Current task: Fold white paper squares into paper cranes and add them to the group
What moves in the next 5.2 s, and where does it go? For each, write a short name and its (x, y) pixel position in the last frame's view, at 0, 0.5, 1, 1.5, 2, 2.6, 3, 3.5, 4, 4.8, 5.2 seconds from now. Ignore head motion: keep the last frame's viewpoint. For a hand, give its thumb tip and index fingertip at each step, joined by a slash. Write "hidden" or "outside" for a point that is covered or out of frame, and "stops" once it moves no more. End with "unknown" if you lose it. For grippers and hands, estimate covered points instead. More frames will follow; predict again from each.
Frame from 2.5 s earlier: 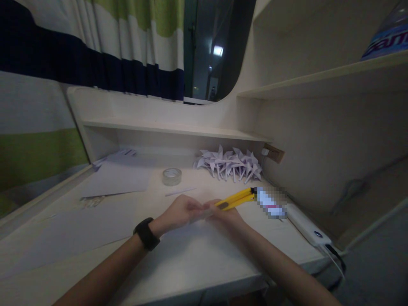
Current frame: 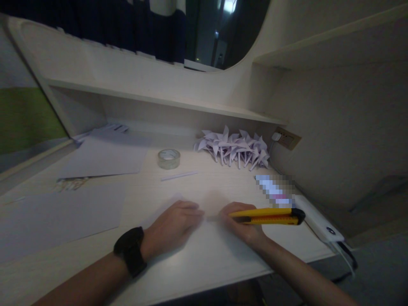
folded white paper triangle: (178, 201) (178, 200) (178, 201) (179, 201) (177, 201) (168, 208) (166, 210) stops
left hand: (203, 223)/(207, 226) (204, 222)/(207, 227) (203, 224)/(208, 224) (202, 224)/(208, 223) (198, 221)/(202, 221) (198, 221)/(196, 225) (199, 229)/(197, 231) (199, 230)/(198, 231) (199, 229)/(198, 232) (197, 227)/(197, 229) (198, 226)/(199, 228)

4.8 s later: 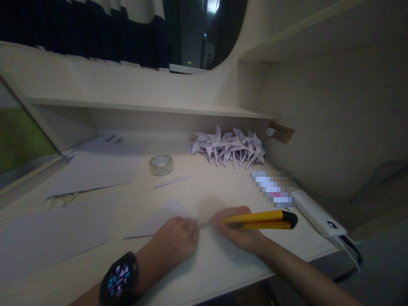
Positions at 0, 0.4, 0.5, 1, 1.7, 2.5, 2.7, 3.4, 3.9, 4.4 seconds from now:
yellow utility knife: (255, 220) (256, 221) (257, 222) (255, 218) (252, 201) (250, 203) (250, 208) (248, 213) (249, 217) (250, 218)
folded white paper triangle: (159, 218) (160, 220) (160, 220) (167, 208) (171, 212) (181, 201) (184, 200) (183, 205) stops
left hand: (192, 234)/(193, 235) (193, 232)/(195, 234) (193, 233)/(195, 235) (192, 231)/(195, 232) (184, 238)/(192, 243) (192, 231)/(196, 221) (193, 233)/(202, 221) (189, 231)/(196, 229) stops
right hand: (215, 224)/(215, 226) (217, 225)/(214, 226) (217, 225)/(214, 226) (216, 227)/(215, 226) (222, 208)/(223, 206) (217, 213)/(217, 209) (217, 217)/(216, 214) (212, 222)/(211, 220) (211, 223)/(210, 223) (212, 223)/(210, 224)

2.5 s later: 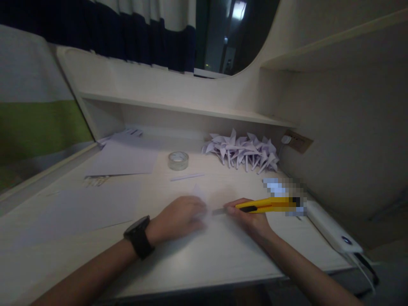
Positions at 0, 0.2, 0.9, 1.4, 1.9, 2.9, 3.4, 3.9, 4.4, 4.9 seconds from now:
yellow utility knife: (263, 205) (263, 209) (261, 214) (262, 217) (262, 219) (265, 227) (264, 226) (263, 223) (264, 226) (264, 228)
folded white paper triangle: (196, 195) (198, 195) (198, 199) (198, 199) (198, 199) (198, 203) (199, 203) (199, 203) (201, 209) (195, 213)
left hand: (205, 224)/(209, 216) (205, 226)/(214, 216) (202, 223)/(208, 223) (203, 224)/(208, 223) (203, 224)/(208, 224) (201, 225)/(205, 225) (203, 226)/(203, 229) (201, 228)/(201, 230) (194, 216)/(200, 205) (204, 209)/(202, 207)
right hand: (230, 210)/(229, 207) (230, 213)/(228, 211) (225, 217)/(223, 216) (224, 218)/(223, 218) (225, 218)/(223, 220) (225, 221)/(223, 223) (225, 220)/(223, 223) (224, 218)/(222, 221) (224, 221)/(222, 224) (223, 223)/(221, 227)

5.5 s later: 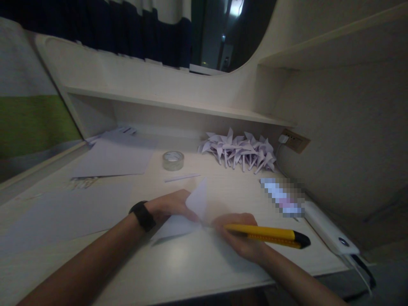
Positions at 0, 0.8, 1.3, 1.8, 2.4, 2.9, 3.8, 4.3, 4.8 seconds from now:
yellow utility knife: (261, 233) (262, 233) (262, 232) (268, 225) (278, 256) (268, 254) (264, 252) stops
left hand: (199, 224)/(206, 213) (199, 224)/(204, 216) (199, 223)/(204, 214) (199, 215)/(199, 210) (197, 215)/(201, 208) (196, 214)/(199, 204) (196, 215)/(198, 205) (195, 215)/(199, 205) (197, 216)/(199, 209)

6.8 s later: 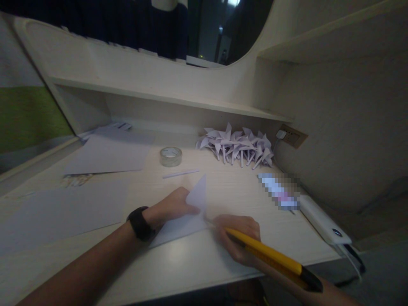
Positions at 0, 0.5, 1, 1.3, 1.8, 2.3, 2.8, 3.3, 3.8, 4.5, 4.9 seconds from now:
yellow utility knife: (264, 252) (264, 252) (265, 260) (268, 260) (271, 263) (276, 252) (274, 221) (267, 223) (254, 208) (248, 202) (252, 204)
folded white paper triangle: (189, 219) (190, 220) (189, 219) (188, 219) (189, 217) (181, 226) (185, 226) (186, 231) (192, 230) (169, 227) (170, 227)
left hand: (200, 211)/(199, 212) (200, 213)/(197, 212) (201, 213)/(201, 210) (203, 215)/(206, 210) (202, 212)/(206, 205) (189, 224)/(194, 213) (194, 217)/(203, 215) (183, 220)/(194, 225) (192, 239)/(198, 224) (196, 222)/(199, 222) (195, 222)/(199, 221)
right hand: (224, 229)/(217, 228) (223, 230)/(217, 228) (221, 233)/(213, 231) (224, 231)/(217, 229) (227, 231)/(221, 228) (232, 221)/(228, 221) (229, 208)/(225, 209) (226, 224)/(225, 226) (226, 217)/(227, 216) (220, 207)/(220, 206) (218, 209)/(219, 209)

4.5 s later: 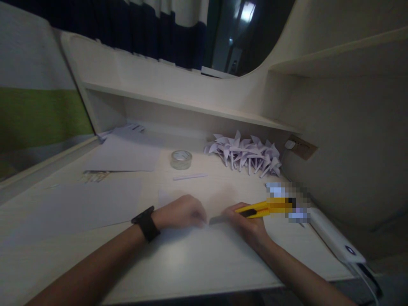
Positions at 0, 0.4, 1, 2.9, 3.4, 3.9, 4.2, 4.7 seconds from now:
yellow utility knife: (258, 210) (262, 213) (269, 226) (270, 231) (277, 230) (285, 250) (289, 261) (281, 259)
folded white paper triangle: (178, 229) (179, 229) (181, 229) (198, 225) (199, 229) stops
left hand: (204, 226)/(207, 226) (204, 226)/(207, 226) (205, 224)/(206, 226) (197, 235)/(205, 225) (196, 242)/(205, 231) (197, 239)/(206, 232) (198, 238)/(208, 234) (200, 236)/(209, 234)
right hand: (229, 213)/(229, 212) (228, 214)/(228, 215) (228, 220)/(225, 224) (227, 224)/(222, 228) (233, 222)/(228, 226) (236, 238)/(230, 243) (234, 246)/(231, 249) (231, 244)/(226, 248)

